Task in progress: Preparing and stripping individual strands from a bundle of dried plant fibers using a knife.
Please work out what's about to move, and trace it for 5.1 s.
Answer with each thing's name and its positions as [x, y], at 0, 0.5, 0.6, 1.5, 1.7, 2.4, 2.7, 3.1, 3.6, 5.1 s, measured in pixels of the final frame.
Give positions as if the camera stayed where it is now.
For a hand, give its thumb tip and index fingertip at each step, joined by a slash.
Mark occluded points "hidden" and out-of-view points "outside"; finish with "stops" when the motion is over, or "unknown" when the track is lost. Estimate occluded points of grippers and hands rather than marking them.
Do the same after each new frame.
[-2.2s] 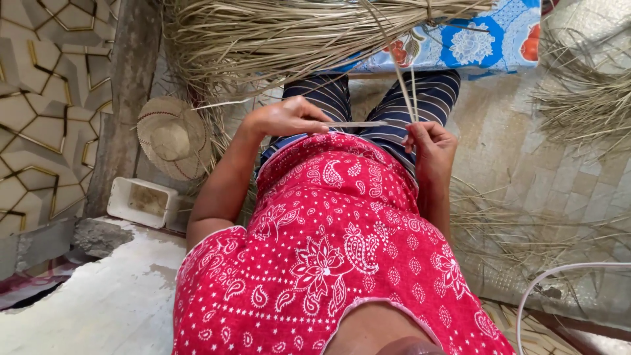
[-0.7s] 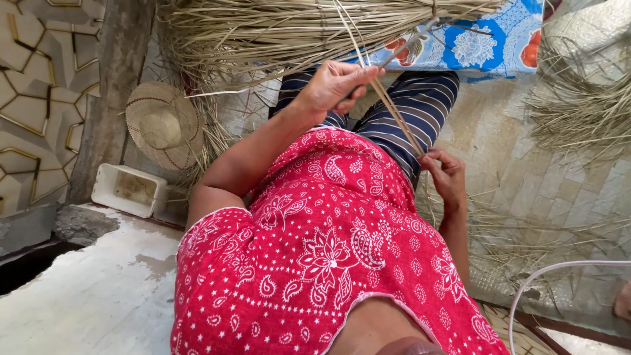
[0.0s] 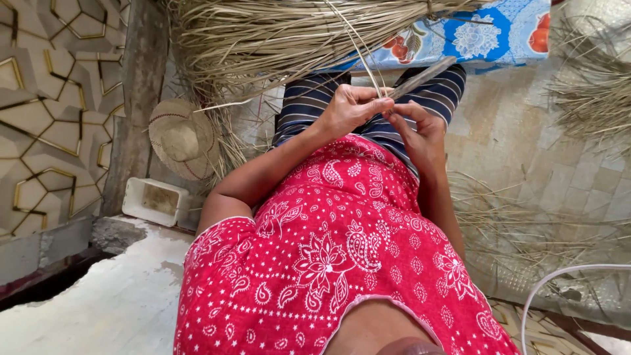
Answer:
knife with dark handle: [407, 87] [394, 86] [391, 94] [367, 78] [366, 77] [364, 76] [364, 74] [355, 73] [338, 62] [400, 98]
dried plant fiber strand: [365, 61] [365, 67] [366, 69] [364, 64] [363, 63] [364, 63] [366, 63] [359, 61] [361, 82] [355, 66]
left hand: [392, 103]/[393, 89] [376, 89]/[381, 105] [363, 82]/[382, 100] [384, 108]/[380, 103] [381, 107]/[378, 104] [380, 106]/[379, 104] [379, 106]/[378, 108] [375, 102]/[370, 105] [360, 81]/[364, 85] [386, 101]/[385, 124]
right hand: [387, 117]/[387, 111] [388, 120]/[387, 121] [392, 117]/[390, 121] [386, 110]/[382, 112] [383, 113]/[381, 113] [385, 110]/[380, 112] [383, 110]/[378, 114] [376, 110]/[373, 114] [380, 131]/[377, 134] [389, 112]/[387, 115]

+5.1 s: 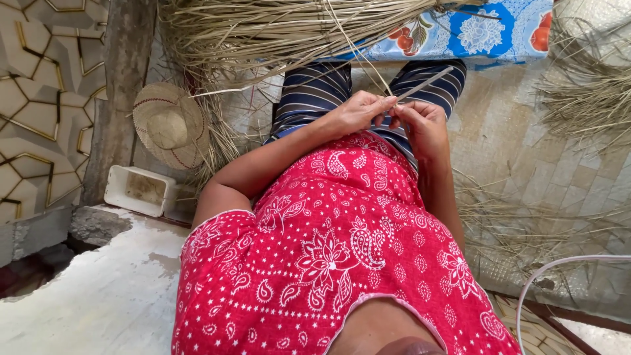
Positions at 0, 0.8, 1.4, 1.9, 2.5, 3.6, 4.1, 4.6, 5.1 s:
knife with dark handle: [407, 94] [395, 90] [381, 79] [303, 9] [375, 121] [396, 86] [315, 11] [412, 96] [338, 24]
dried plant fiber strand: [363, 57] [371, 66] [377, 85] [377, 68] [408, 61] [366, 63] [359, 62] [374, 51] [367, 64]
left hand: [393, 96]/[390, 119] [380, 90]/[387, 109] [374, 73]/[378, 91] outside [358, 129]/[362, 123] [381, 93]/[384, 107] outside/[331, 21] [403, 109]/[391, 120] [342, 8]/[334, 35]
right hand: [395, 107]/[392, 111] [394, 124]/[393, 127] [422, 139]/[421, 141] [438, 142]/[435, 143] [422, 105]/[420, 106] [391, 119]/[393, 123] [415, 135]/[415, 137] [400, 117]/[398, 123] [411, 131]/[411, 135]

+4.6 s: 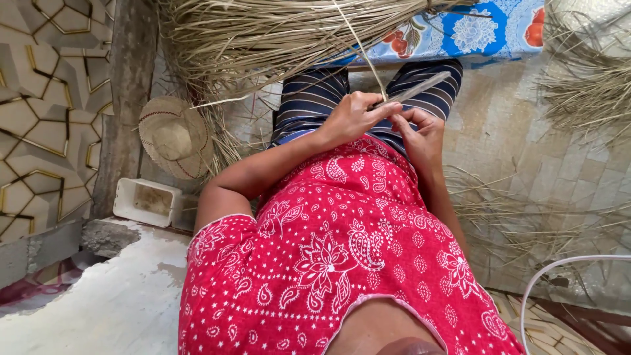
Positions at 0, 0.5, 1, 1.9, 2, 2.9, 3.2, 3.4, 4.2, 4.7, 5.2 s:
knife with dark handle: [404, 96] [327, 29] [374, 121] [391, 41] [377, 28] [420, 91] [387, 28] [395, 46] [425, 109] [434, 130] [434, 53]
dried plant fiber strand: [365, 54] [359, 67] [400, 72] [388, 76] [383, 71] [395, 74] [391, 74] [389, 76] [413, 70] [419, 77] [430, 84]
left hand: [396, 109]/[385, 120] [329, 14]/[324, 40] [355, 126]/[376, 107] [378, 56]/[384, 47] [370, 35]/[375, 27] [399, 99]/[405, 94] [370, 39]/[374, 45] outside [414, 107]/[414, 118] [425, 124]/[423, 137] [422, 46]/[438, 60]
right hand: [394, 117]/[393, 123] [407, 130]/[407, 135] [407, 110]/[406, 113] [407, 133]/[404, 133] [411, 138]/[409, 136] [413, 126]/[410, 129] [420, 140]/[418, 138] [427, 148]/[425, 144] [423, 135]/[421, 136] [433, 140]/[431, 142] [446, 146]/[442, 145]

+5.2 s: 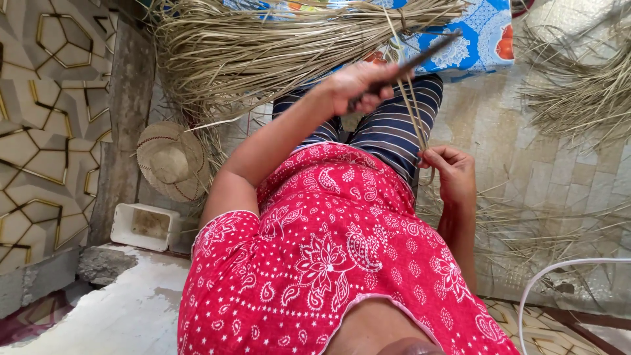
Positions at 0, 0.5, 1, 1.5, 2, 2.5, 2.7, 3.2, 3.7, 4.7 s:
knife with dark handle: [406, 68] [370, 48] [383, 80] [318, 19] [384, 93] [379, 90] [361, 73] [301, 0] [331, 41] [387, 118]
dried plant fiber strand: [406, 97] [386, 90] [371, 84] [366, 84] [385, 93] [368, 94] [361, 92] [349, 84] [388, 121] [362, 103]
left hand: [395, 63]/[411, 75] [356, 46]/[374, 58] [369, 77]/[368, 95] outside/[327, 30] [361, 100]/[373, 91] [366, 97]/[373, 95] [349, 75]/[354, 77] [296, 5]/[301, 13] unknown
right hand: [428, 153]/[424, 153] [445, 167]/[441, 151] [386, 108]/[374, 109] [399, 137]/[393, 146] [391, 119]/[385, 127] [381, 137]/[379, 149] [383, 147]/[379, 156] [402, 174]/[394, 172] [424, 158]/[420, 166] [374, 136]/[369, 145]

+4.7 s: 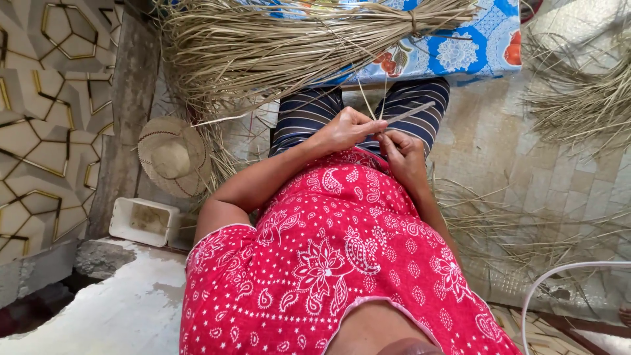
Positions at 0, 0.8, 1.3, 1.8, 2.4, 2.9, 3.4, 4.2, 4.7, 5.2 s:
knife with dark handle: [394, 119] [385, 101] [379, 89] [406, 117] [371, 30] [401, 92] [423, 135] [376, 22] [431, 127] [439, 132]
dried plant fiber strand: [370, 104] [401, 91] [424, 99] [375, 74] [387, 91] [438, 115] [410, 103] [447, 111] [438, 96] [411, 113]
left hand: [384, 126]/[380, 139] outside/[318, 10] [369, 93]/[361, 86] [404, 127]/[385, 126] [363, 26]/[359, 55] outside/[292, 13] [419, 139]/[426, 137] [366, 31]/[375, 35] [413, 131]/[427, 120] [417, 138]/[425, 133]
right hand: [381, 137]/[376, 146] [432, 146]/[426, 148] [423, 129]/[413, 131] [389, 134]/[384, 145] [411, 143]/[404, 144] [442, 142]/[433, 144] [416, 150]/[410, 157] [463, 135]/[453, 133] [428, 127]/[417, 135] [432, 140]/[420, 148]

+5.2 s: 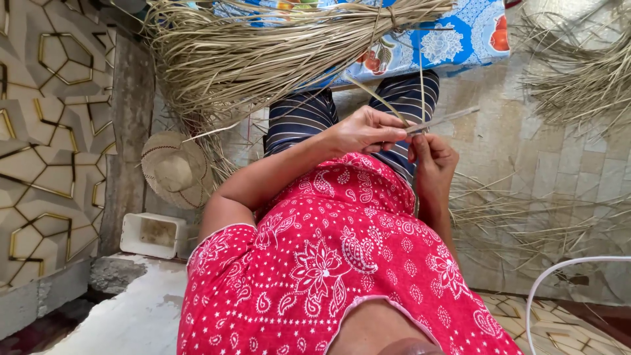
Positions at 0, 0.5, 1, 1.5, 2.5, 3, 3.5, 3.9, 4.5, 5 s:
knife with dark handle: [424, 125] [359, 50] [384, 86] [409, 121] [371, 72] [244, 23] [422, 118] [389, 67] [284, 5] [407, 127]
dried plant fiber strand: [394, 108] [395, 109] [481, 170] [403, 103] [396, 110] [466, 117] [403, 105] [405, 113] [491, 170] [399, 105]
left hand: [402, 133]/[411, 128] [346, 65]/[353, 61] [322, 36]/[326, 33] [401, 132]/[405, 126] [356, 81]/[372, 83] [227, 44]/[265, 21] [400, 129]/[411, 117] [377, 76]/[382, 68] [285, 9]/[292, 5] [391, 139]/[395, 134]
right hand: [417, 134]/[407, 143] [443, 154]/[434, 154] [581, 177]/[568, 192] [409, 124]/[401, 135] [444, 126]/[433, 131] [473, 149]/[465, 151] [420, 128]/[410, 135] [431, 147]/[421, 154] [609, 191]/[611, 190] [397, 135]/[389, 145]

